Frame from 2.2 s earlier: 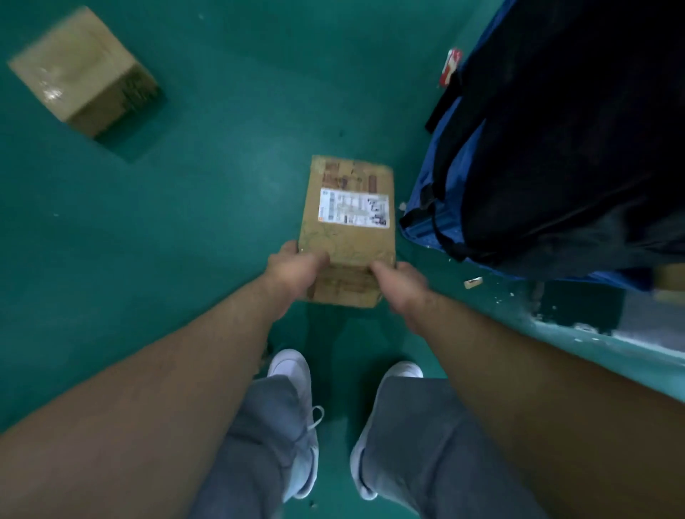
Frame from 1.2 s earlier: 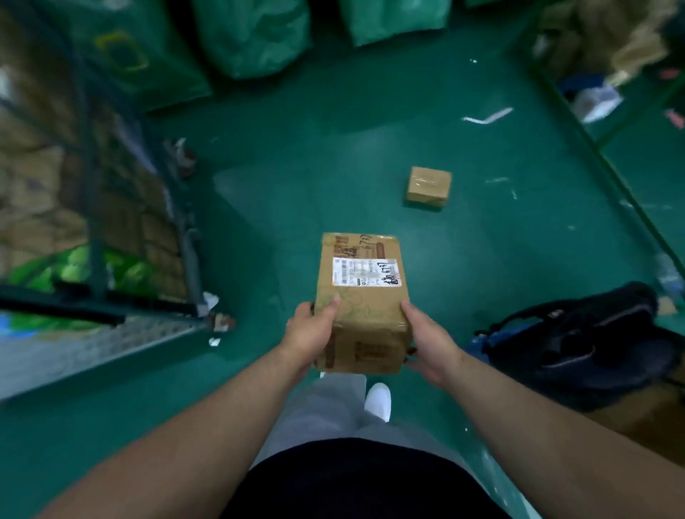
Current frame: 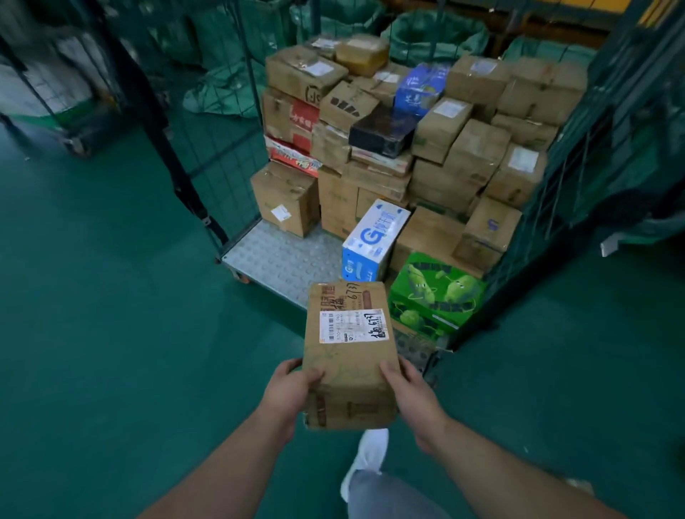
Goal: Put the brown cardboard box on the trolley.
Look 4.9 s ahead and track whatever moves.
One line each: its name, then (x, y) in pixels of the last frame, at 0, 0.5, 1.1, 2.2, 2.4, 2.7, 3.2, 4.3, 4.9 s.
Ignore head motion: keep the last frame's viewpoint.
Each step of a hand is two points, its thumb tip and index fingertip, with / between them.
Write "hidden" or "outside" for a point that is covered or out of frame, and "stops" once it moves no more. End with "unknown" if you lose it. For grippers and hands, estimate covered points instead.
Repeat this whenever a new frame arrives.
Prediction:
brown cardboard box with white label and handwriting: (349, 353) (368, 249) (421, 215) (439, 200) stops
left hand: (321, 372)/(310, 364) (352, 233)/(342, 229) (397, 182)/(404, 175) (386, 215)/(377, 217) (395, 242)/(388, 243) (435, 313)/(429, 311) (523, 461)/(511, 464) outside outside
right hand: (385, 359)/(387, 352) (389, 250)/(394, 255) (396, 210)/(400, 220) (411, 224)/(408, 222) (417, 271)/(414, 267) (449, 349)/(445, 345) outside outside outside

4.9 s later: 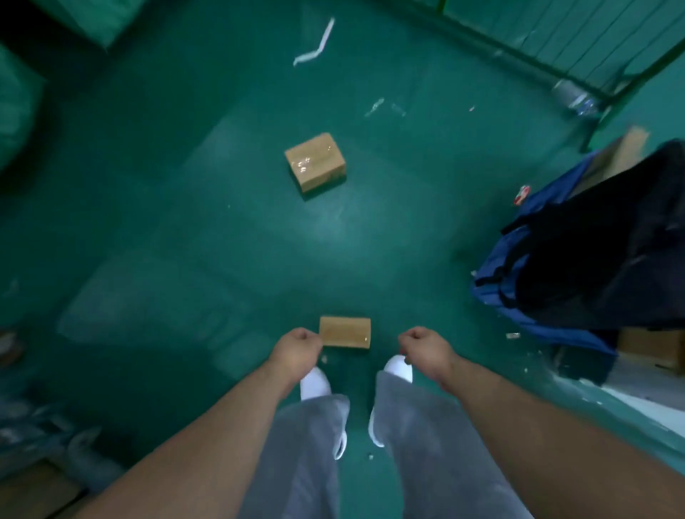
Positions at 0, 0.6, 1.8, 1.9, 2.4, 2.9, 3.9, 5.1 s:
small brown cardboard box with dark text: (346, 332) (345, 333) outside outside hidden hidden hidden hidden
left hand: (317, 339)/(322, 345) (333, 324)/(317, 319) outside outside unknown
right hand: (404, 339)/(400, 348) (364, 332)/(369, 325) outside outside unknown

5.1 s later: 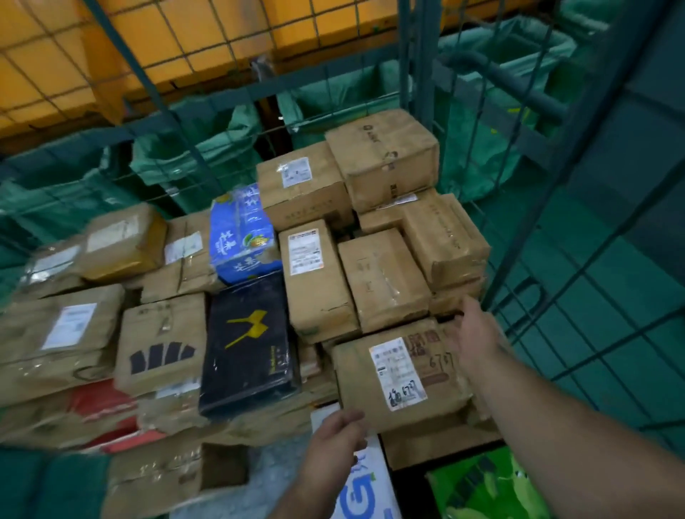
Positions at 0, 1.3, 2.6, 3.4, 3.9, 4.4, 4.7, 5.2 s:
left hand: (363, 419)/(363, 415) outside outside outside outside outside outside outside

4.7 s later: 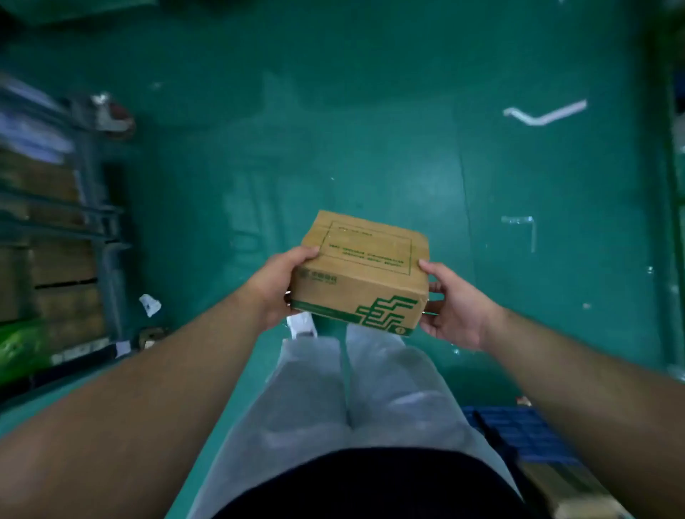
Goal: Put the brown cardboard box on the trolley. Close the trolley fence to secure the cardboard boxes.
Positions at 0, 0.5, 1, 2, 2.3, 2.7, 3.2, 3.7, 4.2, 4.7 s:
brown cardboard box with green print: (360, 272) (137, 433) outside outside outside outside outside outside outside outside
left hand: (319, 255)/(324, 267) (26, 507)/(62, 492) outside outside outside outside outside outside outside outside
right hand: (417, 264)/(413, 287) (142, 414)/(153, 439) outside outside outside outside outside outside outside outside

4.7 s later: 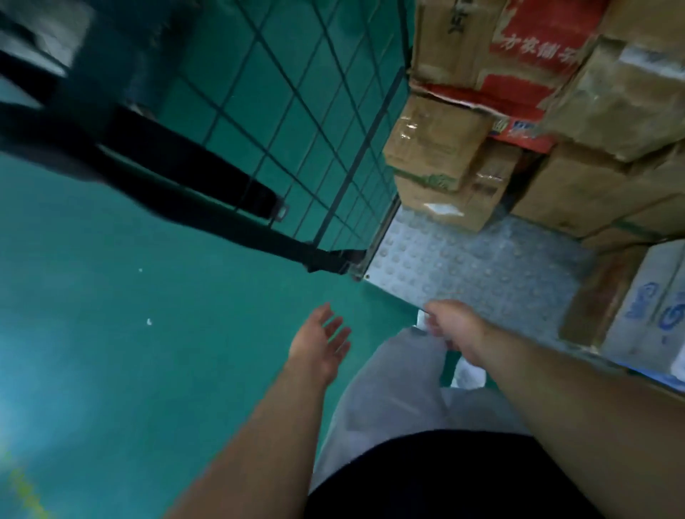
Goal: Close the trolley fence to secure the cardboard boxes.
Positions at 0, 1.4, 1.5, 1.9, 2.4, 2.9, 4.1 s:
black strap with metal tongue: (182, 205) (212, 166) (213, 164) (339, 330) (654, 444) (607, 408) (435, 417)
right hand: (422, 310)/(423, 320) (483, 452)/(480, 462) (485, 456)/(482, 466) (550, 496)/(537, 502) outside unknown

